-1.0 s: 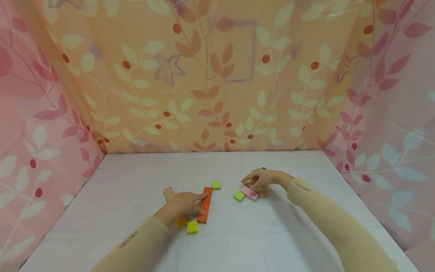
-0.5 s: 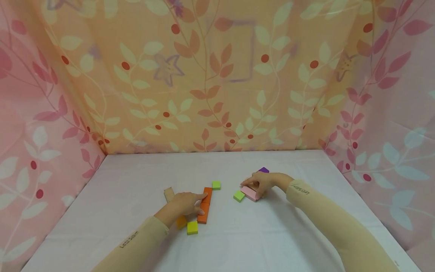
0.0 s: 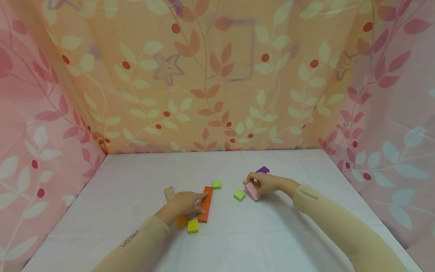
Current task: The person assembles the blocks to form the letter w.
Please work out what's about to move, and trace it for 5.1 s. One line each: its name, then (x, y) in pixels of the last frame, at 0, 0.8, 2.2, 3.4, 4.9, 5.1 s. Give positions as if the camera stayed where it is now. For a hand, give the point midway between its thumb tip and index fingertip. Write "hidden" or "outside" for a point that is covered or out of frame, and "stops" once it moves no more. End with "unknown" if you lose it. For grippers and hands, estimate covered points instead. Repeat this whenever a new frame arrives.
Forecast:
pink block: (252, 191) (250, 186) (227, 197) stops
right hand: (252, 192) (249, 184) (224, 191) (227, 196) (259, 171) (264, 171)

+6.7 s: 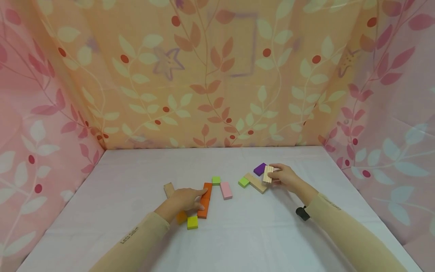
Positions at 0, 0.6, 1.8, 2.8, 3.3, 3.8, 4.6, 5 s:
striped wooden block: (268, 175) (262, 179) (238, 209) (233, 209) stops
left hand: (204, 202) (204, 202) (205, 202) (205, 202) (205, 201) (205, 202) (209, 200) (227, 195)
right hand: (268, 171) (263, 177) (236, 205) (233, 213) (232, 210) (232, 210) (245, 185) (243, 183)

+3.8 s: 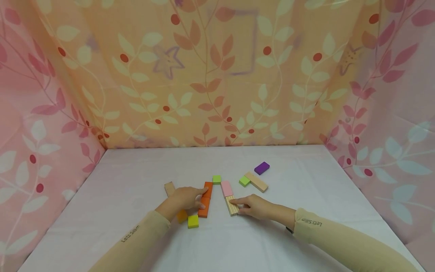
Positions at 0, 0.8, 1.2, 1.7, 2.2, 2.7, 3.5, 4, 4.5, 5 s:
light green square block: (245, 181) (245, 181) (244, 181) (244, 181) (247, 189) (249, 203) (247, 217) stops
left hand: (205, 201) (209, 199) (228, 194) (228, 197) (228, 197) (227, 197) stops
right hand: (232, 209) (246, 184) (244, 182) (244, 184) (247, 191) (247, 203) (245, 215) (244, 215) (243, 213) (254, 180)

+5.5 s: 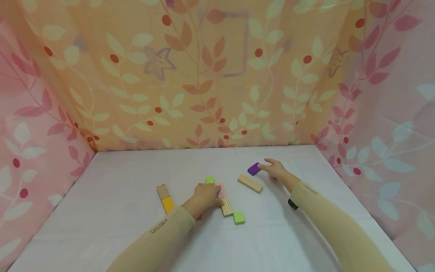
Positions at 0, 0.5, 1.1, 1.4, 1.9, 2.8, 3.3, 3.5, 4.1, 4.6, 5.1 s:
long plain wooden block: (250, 184) (250, 184) (250, 184) (250, 184) (250, 183) (248, 189) (247, 192) (247, 194) (246, 198) stops
right hand: (261, 163) (257, 167) (258, 169) (259, 181) (257, 190) (248, 177) (246, 189) (245, 191) (244, 195) (244, 196) (244, 192)

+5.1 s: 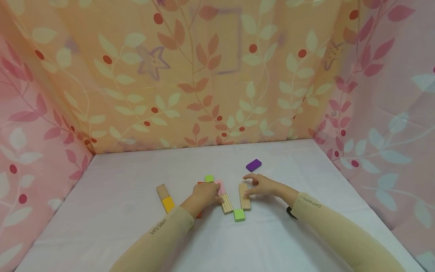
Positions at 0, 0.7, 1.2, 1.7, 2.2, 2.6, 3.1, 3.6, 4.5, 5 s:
purple block: (254, 165) (254, 165) (254, 165) (254, 165) (253, 165) (244, 171) (243, 172) (243, 175) stops
left hand: (220, 196) (220, 196) (220, 197) (220, 197) (221, 196) (221, 196) (220, 197) (221, 198) (185, 184) (124, 179)
right hand: (243, 189) (242, 220) (243, 219) (251, 174) (255, 164) (244, 169) (242, 171) (242, 174) (251, 169) (286, 157)

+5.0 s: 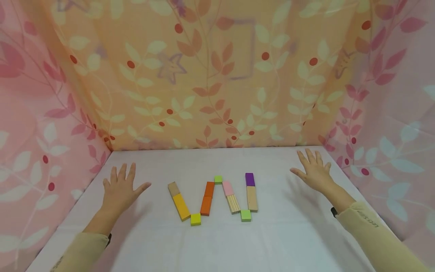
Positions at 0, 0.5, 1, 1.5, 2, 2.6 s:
right hand: (294, 161) (296, 164) (269, 183) (251, 194) (251, 192) (252, 184)

